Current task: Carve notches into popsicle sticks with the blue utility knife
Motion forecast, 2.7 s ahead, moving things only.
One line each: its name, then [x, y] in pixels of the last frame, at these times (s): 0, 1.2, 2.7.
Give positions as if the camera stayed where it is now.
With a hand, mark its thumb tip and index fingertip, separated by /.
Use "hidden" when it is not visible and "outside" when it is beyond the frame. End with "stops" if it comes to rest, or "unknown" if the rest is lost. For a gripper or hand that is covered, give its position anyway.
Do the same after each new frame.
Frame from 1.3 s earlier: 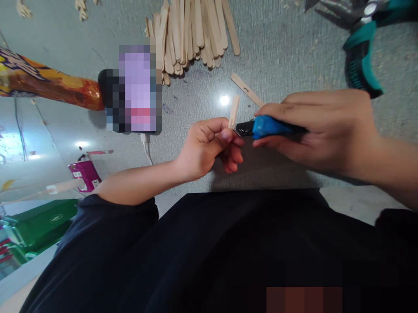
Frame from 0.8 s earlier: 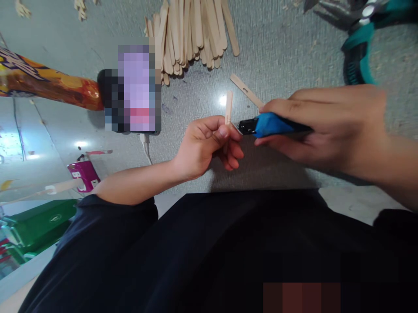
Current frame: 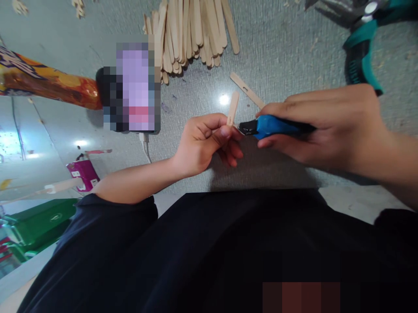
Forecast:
right hand: [256, 141]/[260, 130] [254, 138]/[258, 128] [252, 134]/[264, 120]

